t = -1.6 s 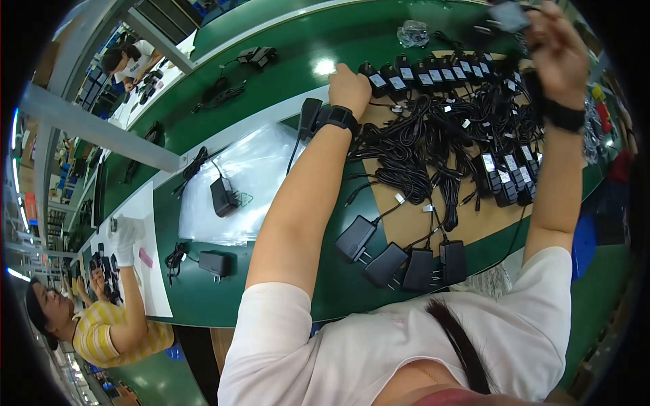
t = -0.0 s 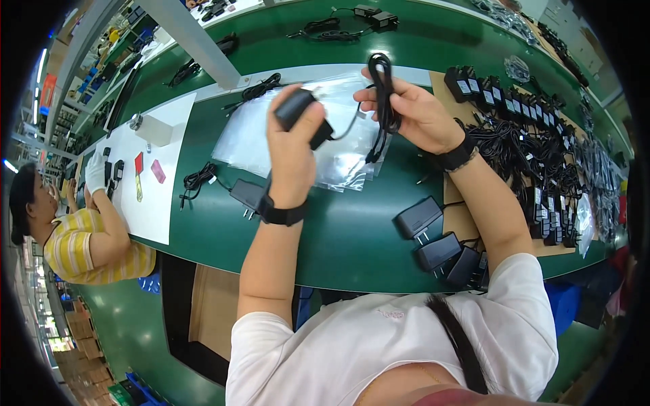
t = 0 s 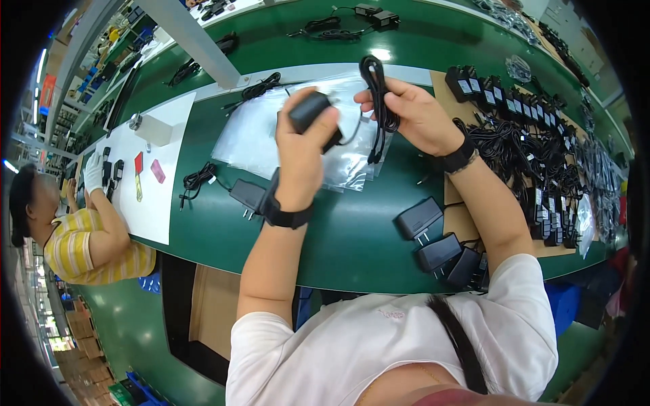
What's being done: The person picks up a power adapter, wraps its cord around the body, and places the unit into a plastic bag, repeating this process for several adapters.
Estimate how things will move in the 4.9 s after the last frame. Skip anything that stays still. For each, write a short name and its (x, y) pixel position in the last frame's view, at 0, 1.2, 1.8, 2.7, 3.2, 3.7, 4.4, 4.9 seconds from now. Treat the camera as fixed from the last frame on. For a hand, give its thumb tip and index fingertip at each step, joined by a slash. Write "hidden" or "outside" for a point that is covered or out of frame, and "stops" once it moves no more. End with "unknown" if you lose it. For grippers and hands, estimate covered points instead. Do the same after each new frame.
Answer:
black power adapter with cord: (314, 119) (321, 126) (410, 64) (418, 60) (393, 61) (361, 94) (335, 135) (338, 89)
clear plastic bag: hidden hidden hidden (328, 149) (322, 148) (330, 128) (325, 123) (316, 70)
left hand: (332, 111)/(311, 90) (346, 121)/(327, 94) (379, 128)/(340, 90) (308, 137)/(291, 132) (311, 141)/(304, 150) (342, 135)/(332, 138) (324, 111)/(329, 117) (362, 110)/(357, 109)
right hand: (388, 94)/(364, 81) (375, 113)/(357, 111) (414, 75)/(413, 53) (426, 62)/(429, 49) (413, 71)/(410, 60) (380, 102)/(384, 84) (365, 150)/(359, 124) (368, 111)/(369, 92)

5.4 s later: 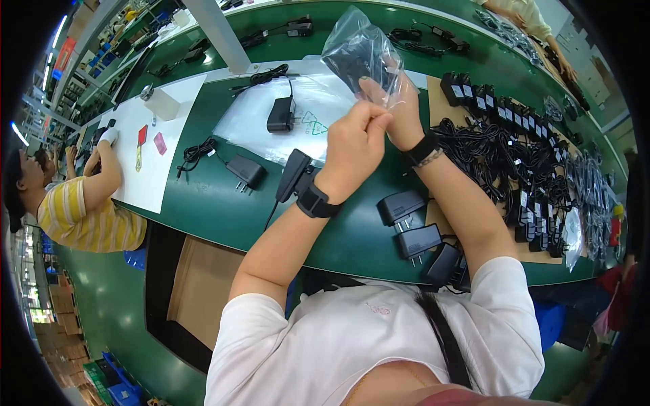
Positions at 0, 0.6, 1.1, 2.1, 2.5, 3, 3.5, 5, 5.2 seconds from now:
black power adapter with cord: (353, 63) (335, 99) (324, 100) (318, 105) (338, 117) (338, 129) (358, 98) (437, 47) (437, 47)
clear plastic bag: (361, 56) (358, 103) (351, 110) (347, 88) (348, 101) (341, 117) (359, 95) (437, 46) (437, 46)
black power adapter with cord: (299, 30) (299, 30) (299, 30) (299, 30) (299, 30) (299, 30) (299, 30) (303, 92) (230, 49)
left hand: (386, 117)/(381, 118) (329, 82)/(335, 86) (348, 114)/(351, 102) (341, 108)/(334, 94) (336, 103)/(339, 104) (324, 100)/(323, 106) (305, 93)/(308, 98) (277, 48)/(327, 55) (167, 29)/(216, 10)
right hand: (362, 81)/(367, 74) (353, 113)/(358, 108) (350, 126)/(356, 96) (367, 89)/(343, 88) (350, 116)/(344, 105) (361, 108)/(350, 107) (364, 88)/(351, 82) (337, 72)/(275, 34) (323, 95)/(294, 76)

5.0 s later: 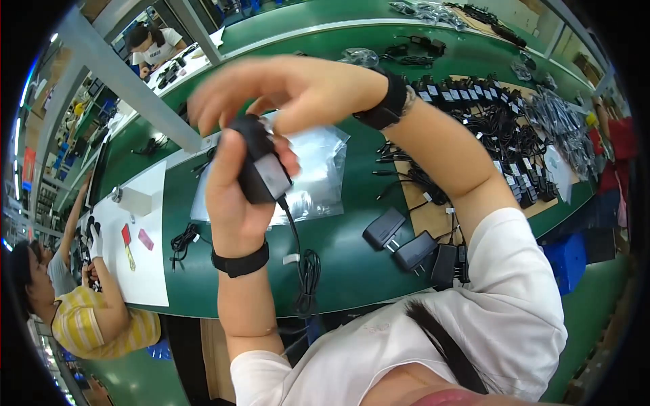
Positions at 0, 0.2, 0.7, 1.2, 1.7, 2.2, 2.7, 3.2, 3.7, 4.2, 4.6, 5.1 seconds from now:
black power adapter with cord: (256, 160) (174, 142) (195, 150) (254, 169) (245, 182) (224, 191) (241, 180) (244, 183) (247, 179) (253, 172) (303, 180) (313, 184)
bunch of black power adapters: (417, 49) (417, 49) (417, 49) (417, 49) (417, 49) (417, 49) (417, 49) (417, 49) (417, 49) (417, 49) (450, 47) (471, 47)
left hand: (216, 136)/(264, 121) (114, 145)/(150, 111) (148, 154)/(173, 132) (259, 151)/(249, 150) (243, 165)/(239, 165) (247, 171)/(216, 176) (271, 166)/(238, 167) (272, 171)/(241, 169) (262, 168)/(253, 158) (275, 166)/(265, 160) (323, 193)/(308, 172) (335, 209)/(312, 187)
right hand: (277, 137)/(209, 123) (274, 159)/(243, 146) (273, 157)/(262, 141) (281, 157)/(270, 149) (273, 187)/(249, 154) (269, 174)/(270, 178) (280, 160)/(272, 169) (281, 158)/(267, 159) (272, 200)/(259, 156) (272, 189)/(262, 159) (359, 32)/(340, 16) (462, 69)/(444, 48)

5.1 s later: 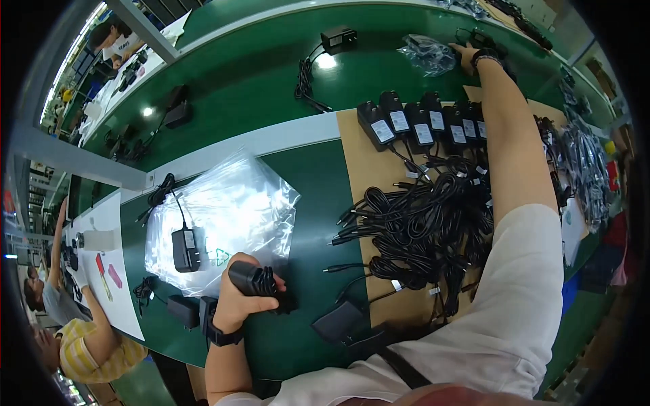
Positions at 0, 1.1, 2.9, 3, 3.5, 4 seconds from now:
black power adapter with cord: (251, 278) (246, 272) (247, 267) (244, 269) (251, 271) (237, 269)
bunch of black power adapters: (485, 44) (578, 175) hidden hidden hidden hidden
black power adapter with cord: (338, 39) (338, 39) (338, 39) (338, 39) (385, 50) (500, 95)
left hand: (280, 304)/(255, 267) (269, 290)/(254, 256) (272, 284)/(254, 252) (269, 285)/(251, 255) (276, 292)/(255, 260) (262, 287)/(245, 253)

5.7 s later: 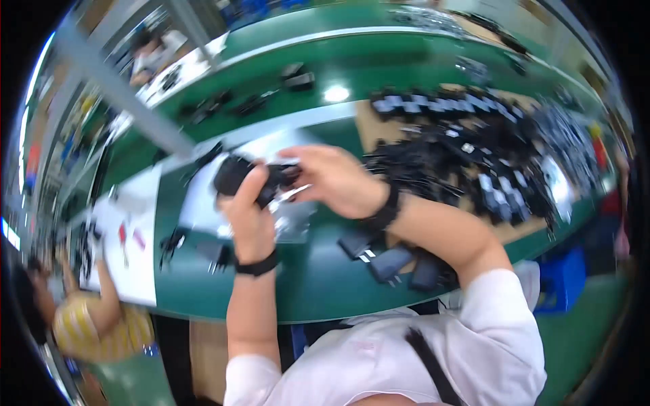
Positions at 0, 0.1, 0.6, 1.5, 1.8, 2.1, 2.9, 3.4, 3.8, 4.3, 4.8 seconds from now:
black power adapter with cord: (242, 179) (250, 179) (288, 171) (322, 114) (327, 120) (329, 114) (300, 193) (294, 151) (297, 153) (290, 178) (279, 174)
clear plastic bag: hidden hidden hidden (276, 178) (274, 187) (271, 199) (260, 175) (278, 155) (303, 152) (316, 173) (305, 179)
left hand: (262, 179)/(239, 170) (267, 170)/(258, 166) (278, 171)/(272, 158) (299, 196)/(290, 203) (287, 204)/(275, 212) (281, 193)/(279, 201) (262, 174)/(266, 184) (303, 187)/(296, 190) (326, 195)/(320, 197) (260, 169)/(277, 159) (282, 182)/(285, 170)
right hand: (288, 157)/(273, 159) (298, 151)/(289, 131) (287, 190)/(285, 156) (318, 127)/(319, 104) (316, 130)/(317, 110) (323, 120)/(316, 120) (300, 208)/(288, 179) (284, 172)/(292, 128) (291, 170)/(286, 146) (286, 191)/(275, 160) (290, 180)/(277, 152)

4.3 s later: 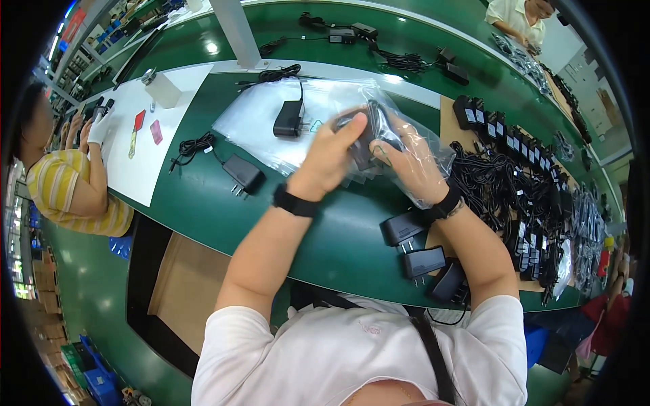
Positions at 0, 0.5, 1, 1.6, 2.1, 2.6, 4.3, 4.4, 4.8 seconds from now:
black power adapter with cord: (362, 134) (353, 125) (328, 116) (352, 125) (375, 146) (382, 142) (531, 114) stops
clear plastic bag: (391, 142) (377, 143) (357, 116) (384, 110) (389, 122) (391, 126) (532, 113) stops
black power adapter with cord: (446, 57) (446, 57) (446, 57) (446, 57) (446, 57) (446, 57) (491, 82) (488, 84) (505, 76)
black power adapter with cord: (456, 74) (456, 74) (456, 74) (456, 74) (456, 74) (456, 74) (491, 100) (484, 97) (484, 90)
left hand: (356, 111)/(370, 109) (372, 135)/(377, 125) (356, 126)/(353, 110) (376, 140)/(361, 102) (371, 130)/(373, 131) (377, 131)/(379, 135) (325, 123)/(322, 118) (323, 123)/(320, 117) (337, 126)/(332, 121)
right hand: (373, 146)/(372, 110) (377, 137)/(378, 104) (406, 122)/(400, 98) (403, 117)/(374, 111) (403, 123)/(389, 130) (413, 117)/(392, 123) (480, 83)/(481, 85) (479, 88)/(480, 91) (523, 55)/(523, 60)

